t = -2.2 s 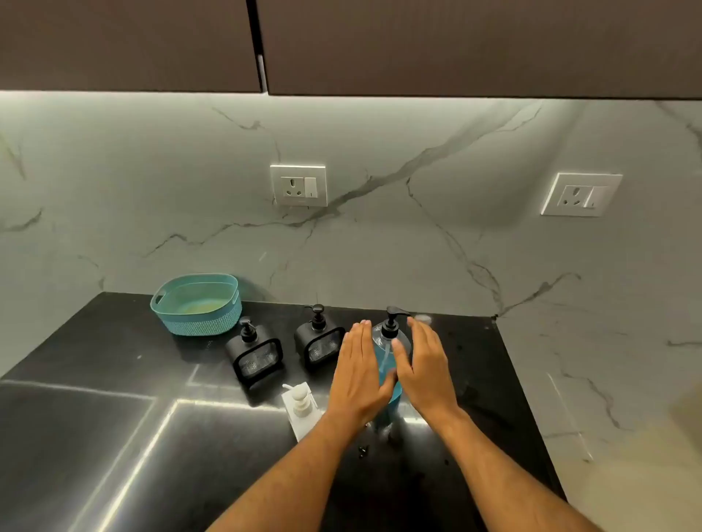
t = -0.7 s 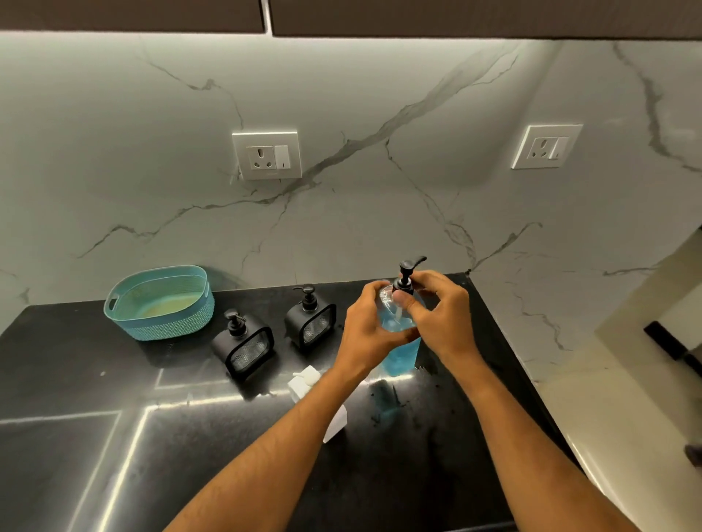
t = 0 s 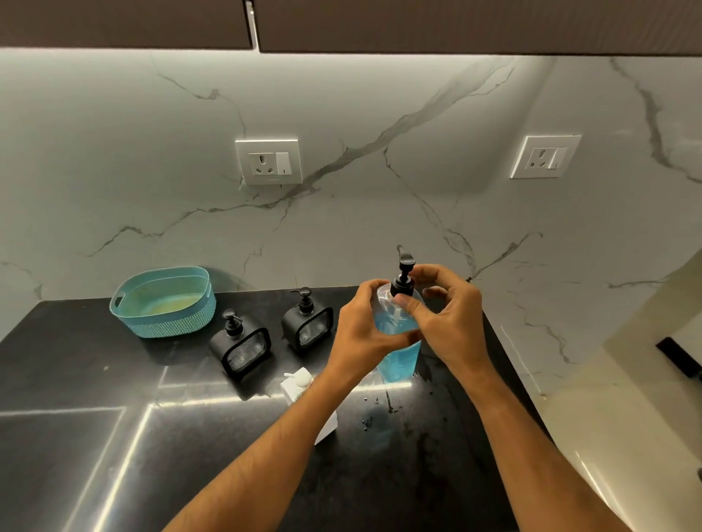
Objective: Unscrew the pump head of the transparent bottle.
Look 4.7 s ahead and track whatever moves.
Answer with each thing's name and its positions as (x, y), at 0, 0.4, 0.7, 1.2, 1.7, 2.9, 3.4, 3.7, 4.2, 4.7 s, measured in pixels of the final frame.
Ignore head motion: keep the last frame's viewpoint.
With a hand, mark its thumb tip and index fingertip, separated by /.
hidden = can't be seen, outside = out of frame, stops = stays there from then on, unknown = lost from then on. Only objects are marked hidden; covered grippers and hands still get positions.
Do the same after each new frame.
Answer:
transparent bottle of blue liquid: (397, 332) (386, 334) (381, 332) (377, 327) (380, 327) (386, 334) (386, 340) (386, 344) (387, 362) (385, 360)
black pump head with long tube: (404, 280) (391, 283) (382, 282) (378, 280) (382, 280) (387, 281) (397, 263) (403, 264) (413, 269) (417, 264)
left hand: (421, 330)/(393, 285) (410, 331)/(377, 289) (402, 330)/(370, 288) (397, 326)/(365, 285) (400, 326)/(368, 283) (404, 330)/(373, 290) (409, 338)/(376, 297) (409, 345)/(375, 304) (408, 367)/(378, 329) (405, 365)/(375, 328)
right hand: (397, 292)/(410, 272) (379, 297)/(396, 268) (372, 293)/(389, 266) (365, 292)/(383, 257) (366, 297)/(381, 267) (376, 293)/(392, 272) (390, 274)/(402, 251) (395, 272)/(407, 249) (406, 277)/(419, 257) (410, 270)/(423, 251)

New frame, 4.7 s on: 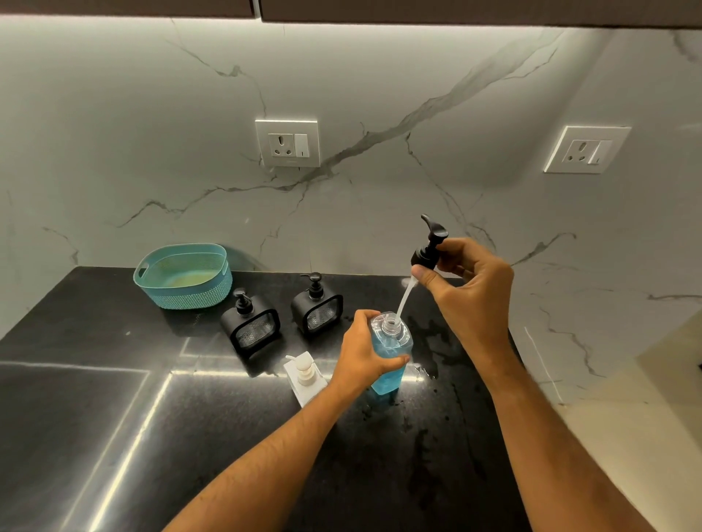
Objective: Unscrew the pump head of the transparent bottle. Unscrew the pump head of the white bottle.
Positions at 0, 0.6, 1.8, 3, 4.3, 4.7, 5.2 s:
black pump head with long tube: (426, 257) (440, 233) (454, 263) (443, 350) (443, 348) (428, 361) (428, 361)
left hand: (409, 359)/(382, 319) (410, 361)/(381, 315) (414, 359)/(382, 313) (402, 357)/(389, 313) (403, 357)/(377, 301) (376, 351)/(348, 290) (364, 355)/(339, 293)
right hand: (417, 262)/(433, 243) (434, 236)/(450, 219) (446, 261)/(462, 245) (433, 356)/(446, 350) (428, 336)/(454, 323) (386, 286)/(412, 269) (341, 310)/(360, 290)

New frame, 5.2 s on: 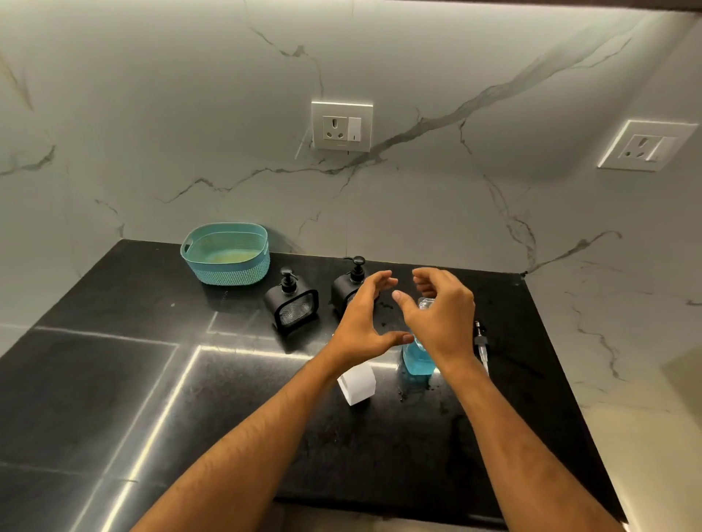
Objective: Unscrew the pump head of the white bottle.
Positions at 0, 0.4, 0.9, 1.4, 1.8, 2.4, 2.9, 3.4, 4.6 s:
white bottle: (355, 381) (355, 381) (347, 374) (346, 373) (347, 371) (349, 370) (350, 367) stops
left hand: (415, 337)/(390, 276) (381, 345)/(358, 291) (361, 376)/(339, 321) (361, 385)/(344, 332) (363, 381)/(349, 334) (360, 383)/(351, 333) (360, 381)/(353, 331) (356, 377)/(352, 328) (352, 374)/(351, 326)
right hand: (395, 292)/(413, 274) (357, 320)/(373, 301) (339, 350)/(353, 328) (339, 360)/(349, 346) (343, 357)/(350, 345) (350, 359)/(348, 341) (343, 357)/(357, 328) (342, 354)/(358, 311) (337, 353)/(355, 302)

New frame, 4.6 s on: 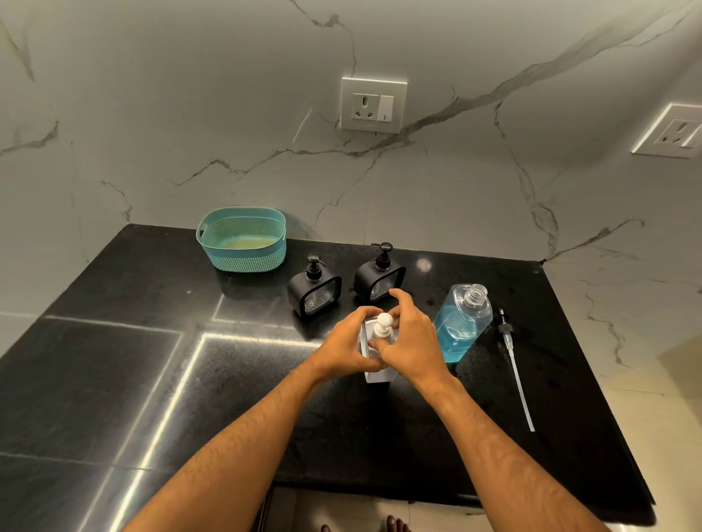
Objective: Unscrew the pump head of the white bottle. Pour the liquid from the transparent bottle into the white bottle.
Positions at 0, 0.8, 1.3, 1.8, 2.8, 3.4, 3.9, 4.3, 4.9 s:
white pump head with tube: (384, 325) (385, 320) (398, 301) (404, 289) (431, 317) (432, 378) (430, 379) (431, 388) (431, 388)
left hand: (386, 363)/(382, 314) (386, 363)/(381, 314) (384, 365)/(381, 314) (386, 369)/(377, 312) (385, 374)/(379, 316) (384, 374)/(379, 317) (384, 375)/(380, 316) (389, 377)/(377, 315) (391, 367)/(375, 309)
right hand: (371, 341)/(389, 289) (375, 334)/(388, 289) (386, 310)/(404, 274) (393, 295)/(415, 261) (425, 319)/(429, 310) (428, 387)/(434, 386) (422, 385)/(436, 381) (440, 351)/(461, 361) (437, 328)/(488, 303)

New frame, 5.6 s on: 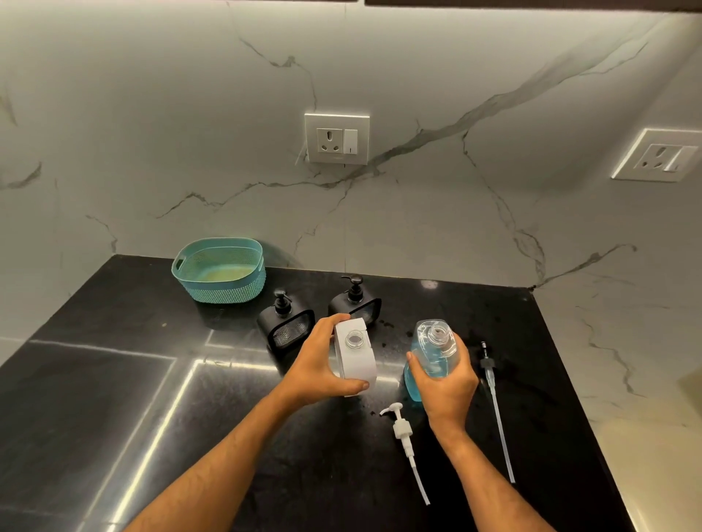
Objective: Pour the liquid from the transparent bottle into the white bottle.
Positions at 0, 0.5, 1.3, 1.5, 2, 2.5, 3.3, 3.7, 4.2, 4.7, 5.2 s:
transparent bottle of blue liquid: (431, 355) (420, 318) (291, 278) (289, 280) (304, 280) (302, 275) (311, 267) (312, 268) stops
white bottle: (355, 352) (356, 325) (347, 316) (351, 316) (347, 312) (347, 310) (349, 309) (349, 310) stops
left hand: (366, 382)/(352, 319) (368, 356)/(350, 289) (357, 345)/(346, 272) (360, 346)/(349, 273) (359, 341)/(347, 268) (358, 338)/(344, 266) (361, 335)/(347, 268) stops
right hand: (408, 356)/(443, 331) (401, 318)/(439, 285) (386, 301)/(418, 256) (388, 304)/(416, 256) (387, 306)/(406, 252) (388, 304)/(403, 249) (396, 298)/(401, 245) (397, 298)/(402, 245) (402, 298)/(402, 246) stops

